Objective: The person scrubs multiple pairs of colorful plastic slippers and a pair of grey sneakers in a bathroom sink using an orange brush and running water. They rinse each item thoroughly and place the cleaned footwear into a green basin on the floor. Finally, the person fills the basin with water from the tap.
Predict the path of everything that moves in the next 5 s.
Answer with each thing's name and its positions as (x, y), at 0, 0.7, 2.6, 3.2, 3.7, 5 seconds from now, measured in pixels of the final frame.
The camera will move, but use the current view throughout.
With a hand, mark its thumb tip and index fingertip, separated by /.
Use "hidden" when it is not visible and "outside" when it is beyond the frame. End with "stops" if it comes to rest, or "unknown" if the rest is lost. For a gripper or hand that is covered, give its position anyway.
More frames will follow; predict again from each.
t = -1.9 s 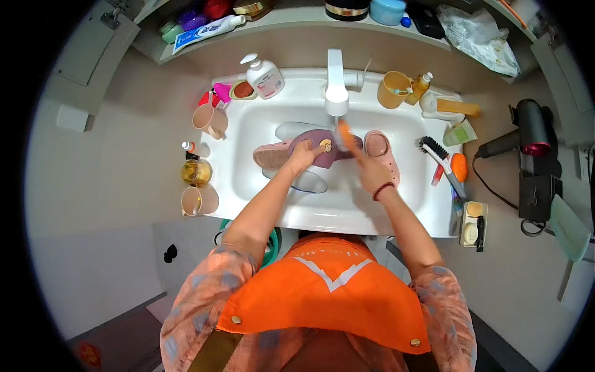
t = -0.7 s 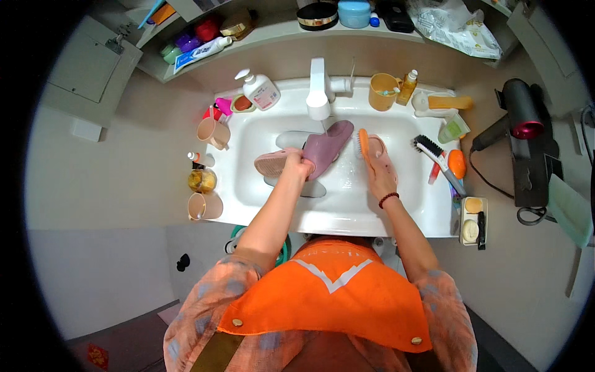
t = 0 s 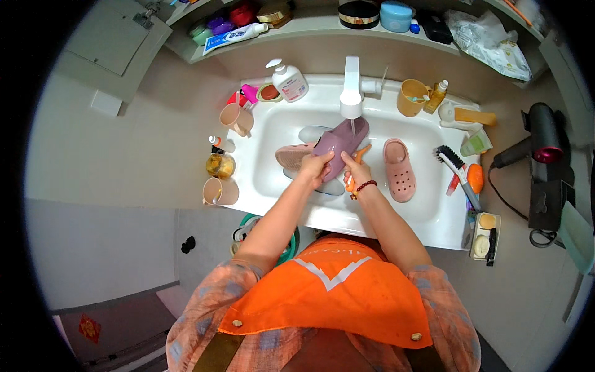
purple slipper: (339, 147) (334, 158) (319, 159) (262, 221) (246, 265) (240, 248)
orange scrub brush: (357, 166) (380, 139) (401, 163) (392, 174) (388, 167) (375, 167)
left hand: (332, 154)/(331, 155) (319, 161)/(322, 161) (326, 176)/(320, 164) (294, 224)/(290, 220) (251, 270)/(252, 271) (284, 213)/(288, 207)
right hand: (344, 152)/(347, 158) (380, 159)/(376, 141) (404, 179)/(400, 165) (391, 187)/(393, 173) (390, 188)/(390, 166) (381, 196)/(377, 173)

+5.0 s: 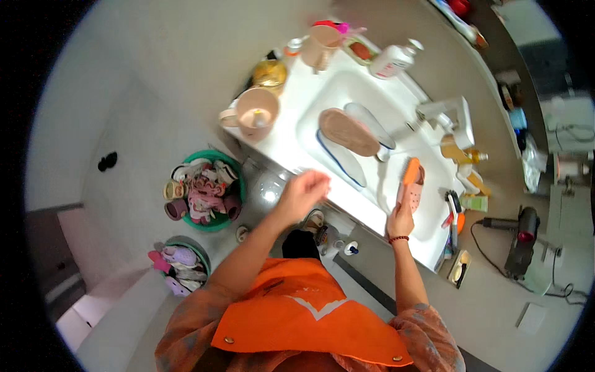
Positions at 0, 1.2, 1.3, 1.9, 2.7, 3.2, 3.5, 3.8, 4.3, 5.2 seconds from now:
pink clog: (349, 132) (388, 162) (389, 152) (395, 152) (389, 158) (391, 158) (397, 158) (386, 155) (396, 156) (377, 148)
orange scrub brush: (408, 179) (413, 176) (415, 165) (410, 157) (414, 175) (393, 146) (393, 140) (407, 161) (398, 149) (405, 164)
left hand: (324, 183)/(326, 177) (373, 149)/(367, 132) (376, 145)/(372, 128) (380, 140)/(387, 130) (365, 142)/(375, 133) (363, 137)/(371, 129) (369, 141)/(375, 132) (370, 147)/(367, 139) (378, 139)/(370, 137) (364, 137)/(351, 131)
right hand: (400, 206)/(409, 186) (411, 193)/(413, 175) (412, 189)/(413, 172) (407, 174)/(406, 162) (413, 182)/(411, 172) (399, 176)/(394, 164) (397, 171)/(396, 155) (401, 181)/(402, 166) (398, 175)/(398, 162) (409, 182)/(405, 170)

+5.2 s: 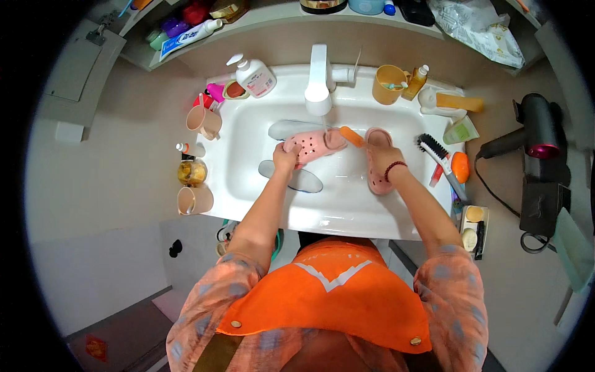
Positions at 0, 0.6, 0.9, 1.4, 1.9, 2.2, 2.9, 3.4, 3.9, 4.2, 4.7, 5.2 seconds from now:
pink clog: (314, 146) (325, 142) (323, 135) (319, 140) (322, 136) (334, 128) (331, 136) (334, 132) (335, 133) (336, 131) (319, 141) (258, 165)
orange scrub brush: (356, 139) (363, 141) (333, 141) (348, 131) (357, 138) (330, 135) (365, 151) (331, 135) (335, 132) (330, 133) (340, 145) (356, 160)
left hand: (299, 144)/(291, 144) (309, 136)/(312, 143) (308, 137)/(314, 139) (304, 144)/(308, 144) (302, 134)/(312, 137) (317, 123)/(326, 125) (318, 124)/(302, 128) (314, 121)/(324, 123) (313, 119)/(325, 124) (313, 118)/(327, 124) (324, 135)/(322, 129) (253, 177)/(247, 160)
right hand: (370, 154)/(362, 144) (369, 159)/(366, 141) (349, 169)/(343, 149) (352, 155)/(347, 137) (360, 156)/(358, 141) (349, 171)/(342, 149) (373, 173)/(369, 156) (346, 164)/(339, 144) (342, 157)/(336, 136) (341, 161)/(335, 141) (351, 171)/(347, 153) (364, 181)/(358, 164)

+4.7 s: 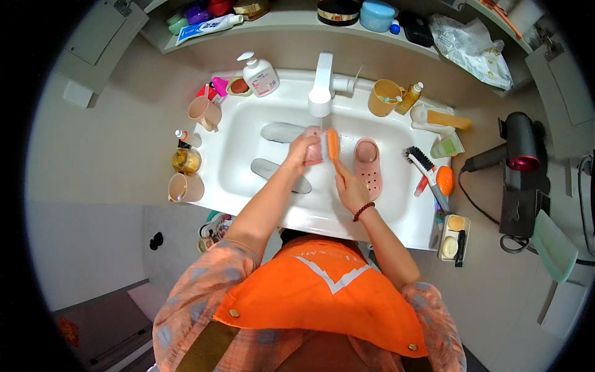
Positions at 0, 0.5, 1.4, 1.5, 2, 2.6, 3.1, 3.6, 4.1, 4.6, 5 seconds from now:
pink clog: (312, 146) (254, 160) (202, 265) (223, 274) (253, 260) (239, 259) hidden hidden hidden hidden hidden
pink clog: (367, 168) (367, 168) (367, 168) (367, 168) (367, 168) (367, 168) (367, 168) (351, 168) (312, 140) (303, 149) (307, 151)
orange scrub brush: (333, 151) (346, 168) (344, 167) (348, 166) (363, 165) (343, 172) (382, 152) (373, 169) (349, 152) (309, 146) (332, 135)
left hand: (319, 139)/(317, 135) (249, 170)/(244, 154) (194, 281)/(199, 272) (214, 284)/(221, 278) (245, 266)/(254, 264) (238, 267)/(245, 267) (267, 199)/(274, 199) (340, 178)/(340, 181) (308, 161)/(299, 151) (290, 159)/(289, 152) (291, 159)/(290, 153)
right hand: (341, 176)/(339, 159) (351, 188)/(348, 171) (348, 188)/(348, 171) (352, 189)/(352, 171) (365, 183)/(368, 164) (349, 199)/(345, 177) (366, 178)/(379, 170) (354, 182)/(358, 185) (349, 178)/(351, 164) (325, 170)/(319, 151) (337, 159)/(333, 144)

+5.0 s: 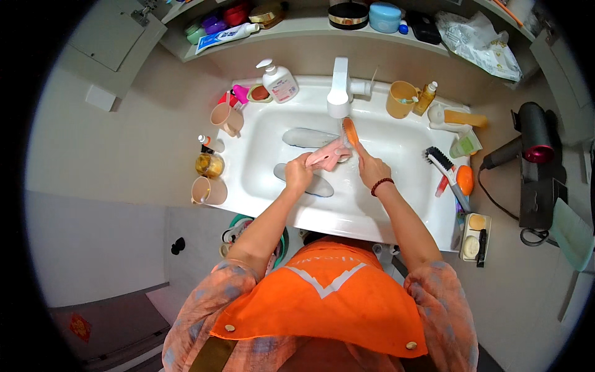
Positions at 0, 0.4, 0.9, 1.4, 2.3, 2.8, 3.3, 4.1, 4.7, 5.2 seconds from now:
pink clog: (329, 154) (334, 155) (348, 152) (349, 159) (330, 151) (329, 133) (328, 140) (318, 155) (337, 161) (335, 160)
orange scrub brush: (352, 138) (357, 141) (366, 146) (372, 151) (335, 156) (371, 154) (366, 148) (342, 144) (368, 153) (355, 156)
left hand: (313, 162)/(312, 156) (319, 158)/(319, 154) (341, 156)/(336, 144) (346, 176)/(331, 150) (314, 152)/(333, 156) (320, 129)/(334, 134) (317, 136)/(334, 140) (309, 162)/(316, 161) (323, 177)/(331, 164) (333, 163)/(334, 149)
right hand: (358, 162)/(354, 146) (363, 165)/(356, 147) (375, 168)/(372, 153) (374, 168)/(375, 154) (351, 180)/(345, 161) (377, 173)/(376, 161) (372, 174)/(371, 156) (351, 158)/(344, 138) (362, 153)/(364, 148) (351, 153)/(349, 153)

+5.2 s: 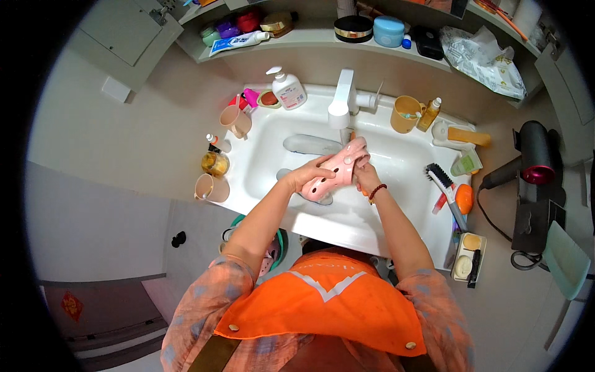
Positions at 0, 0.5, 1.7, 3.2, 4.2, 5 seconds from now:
pink clog: (336, 170) (326, 172) (334, 174) (318, 154) (360, 158) (372, 161)
orange scrub brush: (356, 167) (353, 146) (353, 154) (373, 168) (370, 195) (370, 195)
left hand: (332, 173)/(336, 160) (327, 178)/(327, 159) (341, 178)/(347, 156) (298, 147)/(301, 142) (327, 136)/(342, 132) (334, 143)/(354, 141)
right hand: (352, 164)/(350, 164) (357, 164)/(355, 149) (348, 173)/(356, 153) (378, 186)/(374, 170) (387, 151)/(382, 148) (373, 131)/(370, 131)

